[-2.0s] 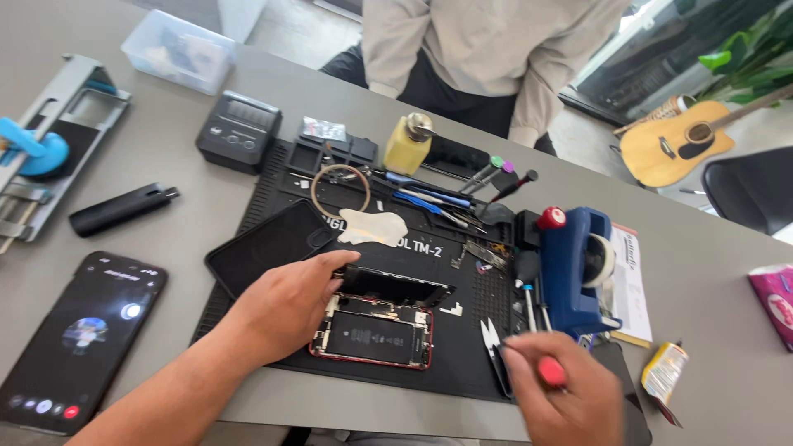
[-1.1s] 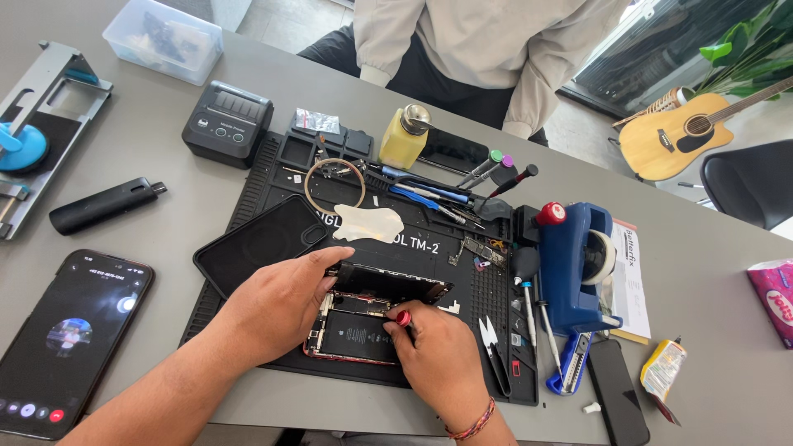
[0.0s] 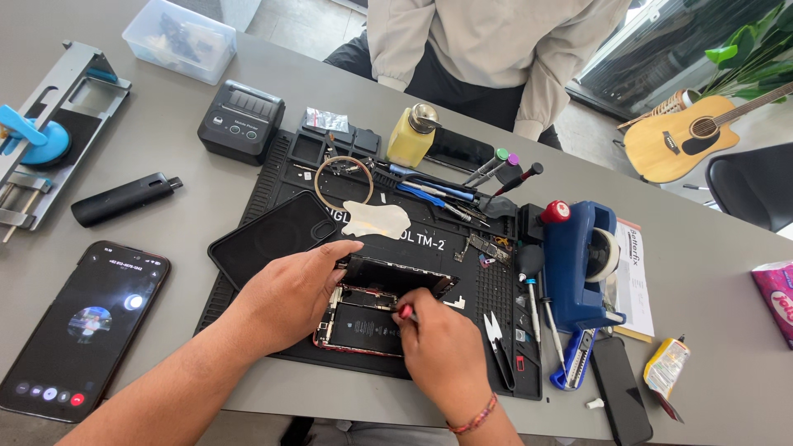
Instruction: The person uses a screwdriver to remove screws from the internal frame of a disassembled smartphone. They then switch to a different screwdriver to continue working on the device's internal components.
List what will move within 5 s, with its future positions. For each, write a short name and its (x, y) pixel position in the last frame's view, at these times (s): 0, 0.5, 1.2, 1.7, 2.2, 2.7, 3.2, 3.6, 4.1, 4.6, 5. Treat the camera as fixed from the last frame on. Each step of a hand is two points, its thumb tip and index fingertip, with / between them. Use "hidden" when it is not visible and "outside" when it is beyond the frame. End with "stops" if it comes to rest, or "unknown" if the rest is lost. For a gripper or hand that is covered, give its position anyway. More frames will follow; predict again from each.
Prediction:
red-capped silver screwdriver: (406, 312) (419, 322) (410, 318) (410, 319) (436, 349) (477, 371) (473, 367) (467, 360) (470, 370) (468, 367) (464, 366)
right hand: (407, 315)/(407, 314) (408, 327)/(408, 317) (402, 322)/(403, 316) (403, 324)/(404, 317) (431, 344)/(428, 321) (468, 354)/(469, 336) (466, 352)/(461, 339) (464, 347)/(459, 333) (466, 353)/(458, 339) (460, 348)/(454, 338) (457, 348)/(451, 337)

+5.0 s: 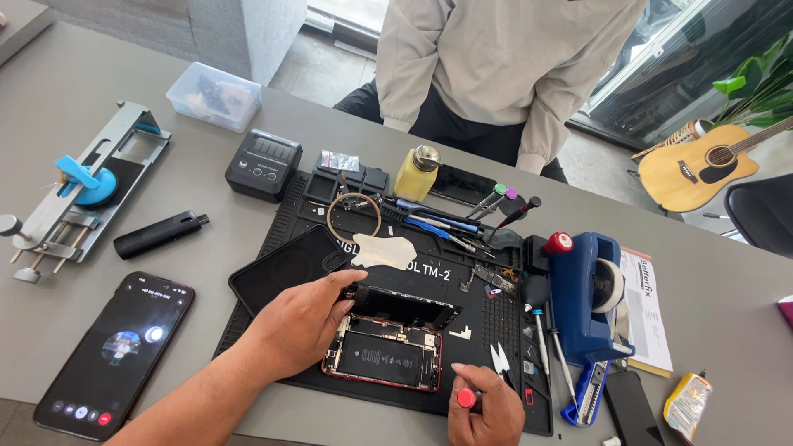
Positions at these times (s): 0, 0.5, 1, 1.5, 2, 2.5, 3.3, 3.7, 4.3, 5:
red-capped silver screwdriver: (468, 399) (463, 397) (462, 399) (457, 397) (411, 380) (406, 381) (445, 419) (447, 416) (443, 422) (422, 409)
right hand: (461, 380)/(455, 369) (458, 379)/(455, 368) (456, 379)/(453, 367) (451, 376)/(446, 365) (408, 364)/(408, 340) (410, 361)/(404, 343) (440, 379)/(429, 349) (441, 380)/(432, 350) (440, 373)/(432, 366) (434, 381)/(422, 380)

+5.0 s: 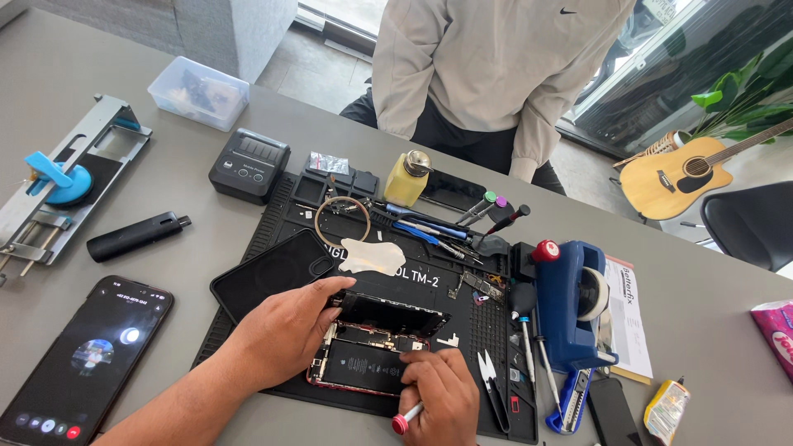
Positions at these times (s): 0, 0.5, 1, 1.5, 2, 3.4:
red-capped silver screwdriver: (409, 415) (408, 421) (504, 414) (594, 408) (458, 389) (410, 340)
left hand: (333, 313)/(349, 283) (335, 312)/(349, 282) (341, 318)/(352, 295) (335, 326)/(348, 293) (329, 319)/(343, 287) (314, 327)/(348, 282)
right hand: (421, 387)/(410, 386) (420, 378)/(404, 389) (450, 360)/(434, 370) (560, 385)/(559, 379) (448, 385)/(445, 363) (392, 345)/(387, 337)

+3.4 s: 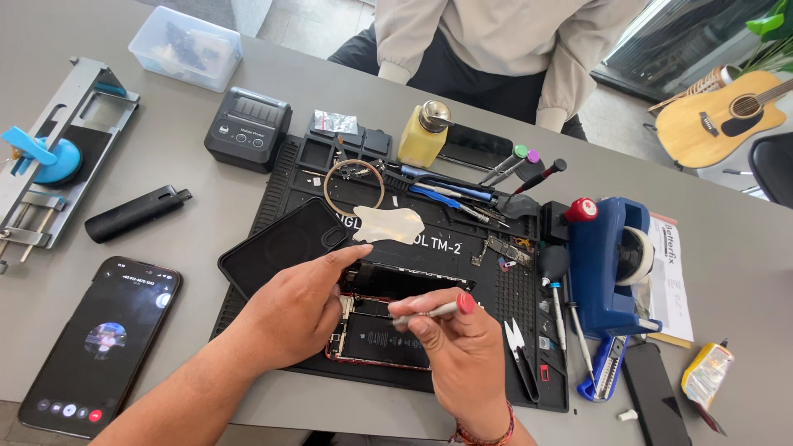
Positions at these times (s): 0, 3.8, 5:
red-capped silver screwdriver: (434, 311) (564, 323) (564, 323)
blue-capped silver screwdriver: (559, 316) (559, 316) (598, 315)
right hand: (414, 316)/(408, 307) outside (594, 337)/(606, 319)

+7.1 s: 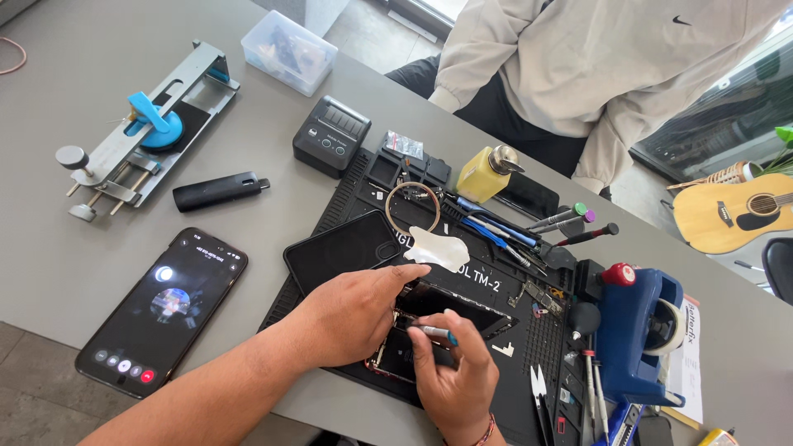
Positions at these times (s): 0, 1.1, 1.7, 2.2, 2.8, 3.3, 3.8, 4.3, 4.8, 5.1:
blue-capped silver screwdriver: (435, 333) (427, 327) (452, 326) (444, 325) (427, 326) (431, 326) (466, 322) (578, 369) (578, 368) (563, 361)
right hand: (415, 335)/(449, 317) (410, 332)/(433, 315) (434, 326)/(438, 304) (432, 329)/(434, 304) (410, 334)/(439, 303) (412, 334)/(449, 299) (441, 334)/(508, 292) (557, 368)/(556, 359) (533, 362)/(568, 360) (499, 359)/(545, 352)

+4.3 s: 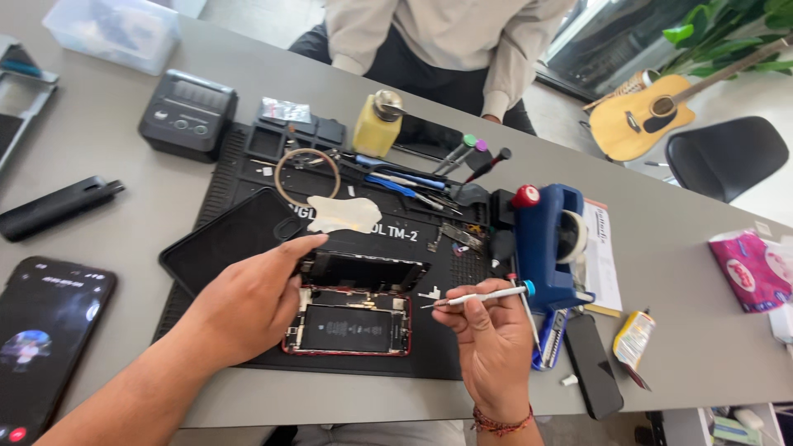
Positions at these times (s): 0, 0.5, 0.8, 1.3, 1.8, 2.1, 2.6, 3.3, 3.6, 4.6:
blue-capped silver screwdriver: (486, 295) (490, 294) (475, 291) (439, 314) (466, 319) (409, 303) (341, 281) (323, 285) (322, 283) (334, 278)
right hand: (469, 299)/(469, 290) (453, 299)/(484, 288) (421, 305)/(461, 286) (404, 305)/(424, 306) (431, 309)/(439, 301) (380, 300)/(384, 284) (324, 290)/(347, 256) (305, 296)/(322, 265) (312, 289)/(313, 261) (324, 281)/(334, 252)

